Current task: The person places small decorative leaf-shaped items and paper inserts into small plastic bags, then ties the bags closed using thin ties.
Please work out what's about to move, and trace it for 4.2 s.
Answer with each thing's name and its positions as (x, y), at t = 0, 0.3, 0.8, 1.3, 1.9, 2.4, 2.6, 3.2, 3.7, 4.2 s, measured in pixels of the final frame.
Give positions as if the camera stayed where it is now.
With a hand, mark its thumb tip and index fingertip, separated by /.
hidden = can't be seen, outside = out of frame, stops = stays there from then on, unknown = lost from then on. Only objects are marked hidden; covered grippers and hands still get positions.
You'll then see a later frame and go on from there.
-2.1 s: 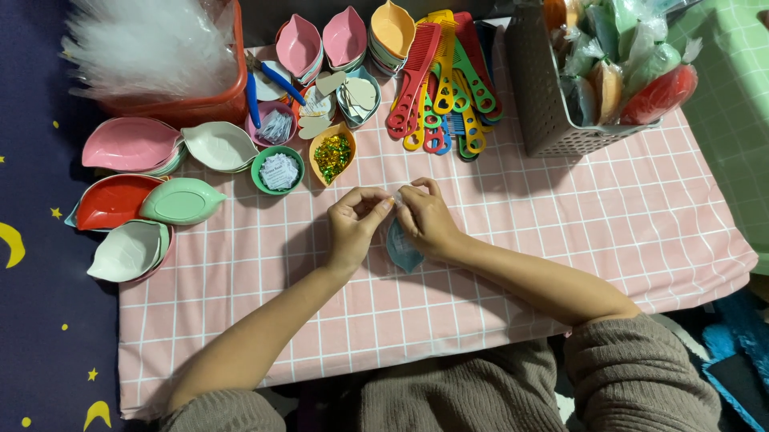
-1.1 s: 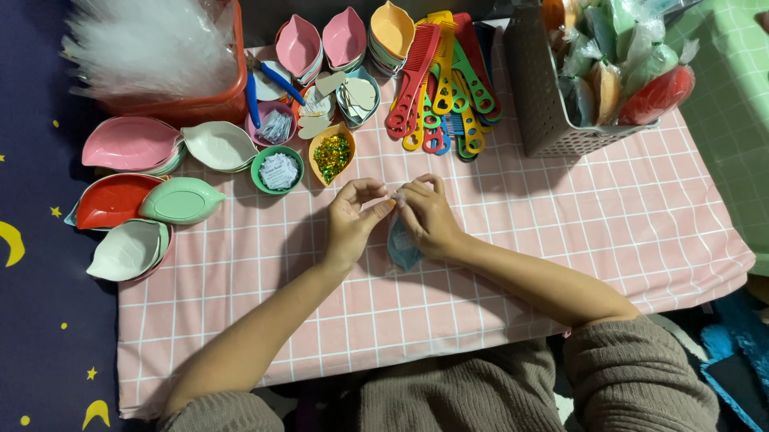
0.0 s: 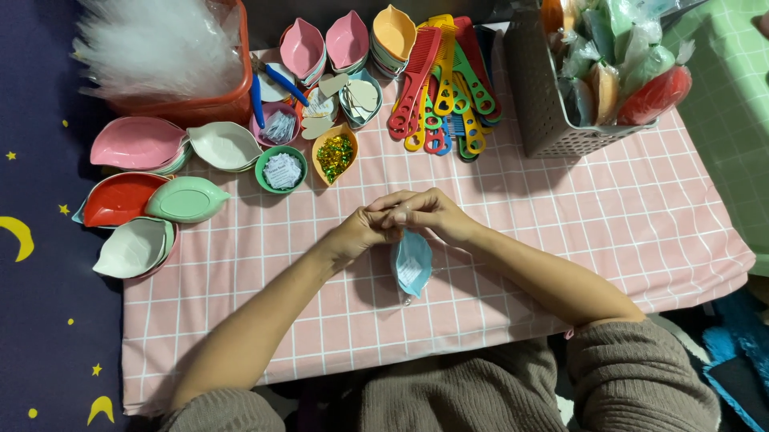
blue leaf dish in clear bag: (411, 260) (393, 266) (361, 279) (356, 280) stops
left hand: (405, 235)/(409, 221) (384, 248)/(390, 243) (356, 251)/(362, 250) stops
right hand: (392, 221)/(382, 227) (416, 179)/(408, 191) (368, 166)/(367, 163) (336, 150)/(341, 145) (337, 145)/(338, 143) (331, 152)/(332, 150) (332, 166)/(331, 164) (332, 163)/(333, 161) (337, 155)/(336, 154) (334, 155)/(328, 147)

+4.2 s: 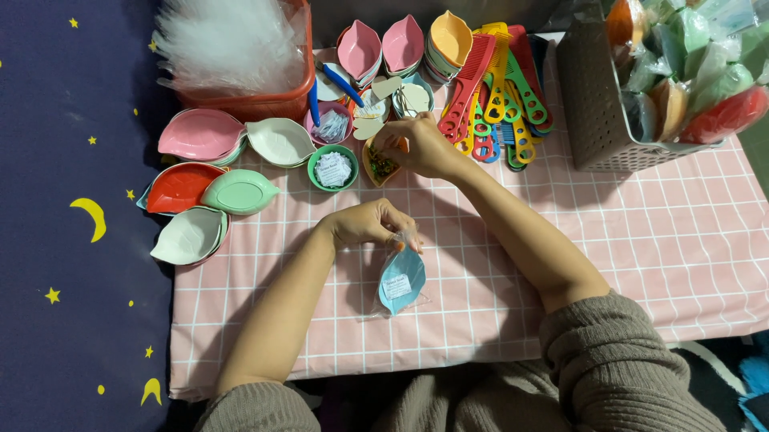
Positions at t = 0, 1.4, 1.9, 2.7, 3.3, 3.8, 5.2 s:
blue leaf dish in clear bag: (401, 280) (439, 258) (443, 259) (445, 246) (449, 243) (443, 250) (430, 265)
left hand: (409, 255)/(418, 251) (435, 231)/(439, 224) (442, 231)/(441, 225) (441, 223)/(439, 216) (439, 219)/(439, 209) (440, 217)/(436, 196) (439, 224)/(426, 196)
right hand: (383, 157)/(378, 148) (451, 218)/(443, 222) (446, 223)/(449, 215) (451, 214)/(451, 212) (451, 213)/(452, 202) (447, 211)/(450, 193) (438, 232)/(437, 220)

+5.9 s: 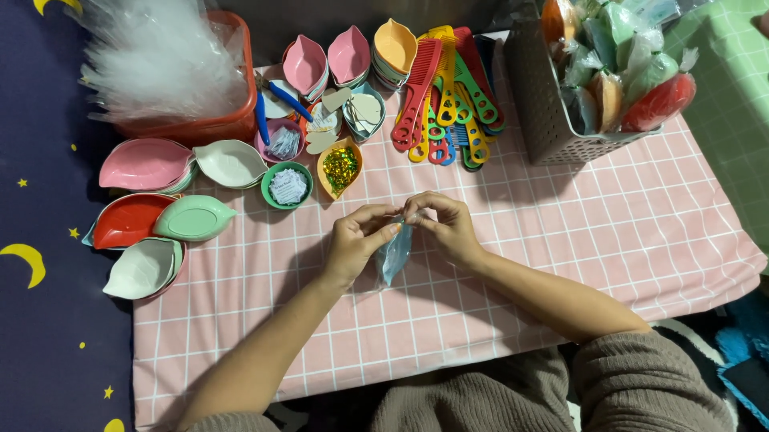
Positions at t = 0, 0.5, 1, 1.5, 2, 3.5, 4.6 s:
blue leaf dish in clear bag: (394, 252) (401, 249) (408, 238) (407, 240) (409, 235) (408, 249) (418, 232)
gold twist tie: (402, 220) (405, 214) (408, 207) (406, 209) (406, 210) (406, 210) (418, 203)
right hand: (400, 218)/(404, 217) (399, 213)/(403, 211) (406, 207)/(409, 202) (405, 210)/(408, 205) (403, 212)/(408, 205) (410, 200)/(408, 192) (414, 205)/(419, 201)

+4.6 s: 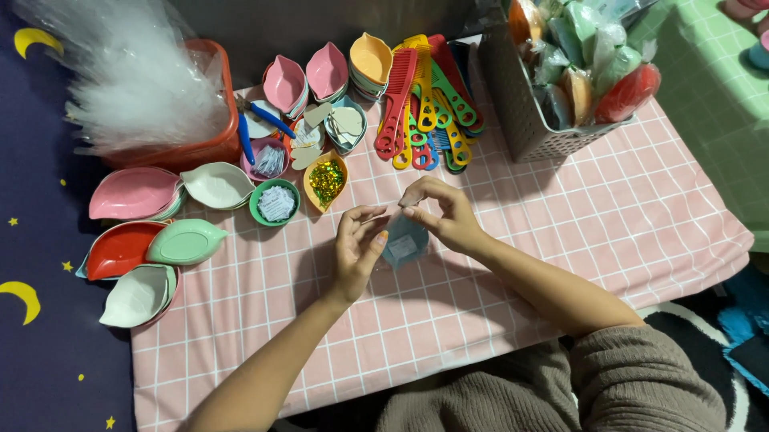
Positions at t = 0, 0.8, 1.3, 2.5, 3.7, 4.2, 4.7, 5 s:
blue leaf dish in clear bag: (405, 238) outside outside outside outside stops
left hand: (386, 232)/(374, 209) (400, 241)/(398, 221) (398, 242)/(400, 232) (395, 241)/(400, 235) (395, 237)/(398, 233) (314, 197)/(323, 194) (139, 149)/(120, 144) (101, 131)/(123, 117)
right hand: (399, 211)/(403, 206) outside outside (561, 10)/outside (442, 96)/(438, 59) (398, 221)/(399, 219) (395, 218)/(391, 214) (395, 217)/(391, 214)

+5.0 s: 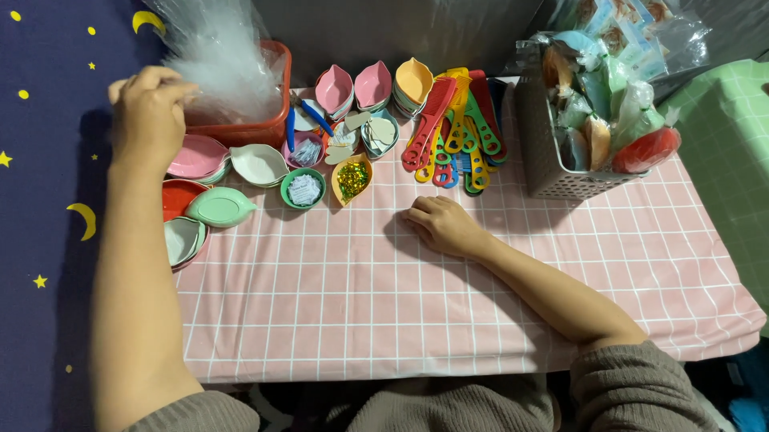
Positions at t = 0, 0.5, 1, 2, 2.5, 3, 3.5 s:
empty clear plastic bag: (207, 94) (262, 156) (399, 283) (394, 277) (399, 274) stops
mint green leaf dish: (221, 206) (221, 206) (221, 206) (221, 206) (221, 206) (230, 204) (237, 191)
left hand: (179, 97)/(198, 89) (213, 95)/(205, 83) (391, 244)/(383, 234) (383, 237)/(377, 244) (351, 219)/(355, 203) (243, 221)/(228, 191) (254, 206)/(225, 180)
right hand: (408, 221)/(405, 218) (408, 221)/(405, 217) (396, 242)/(395, 236) (403, 230)/(407, 240) (406, 229)/(420, 242) (408, 228)/(425, 239) (409, 228)/(426, 240)

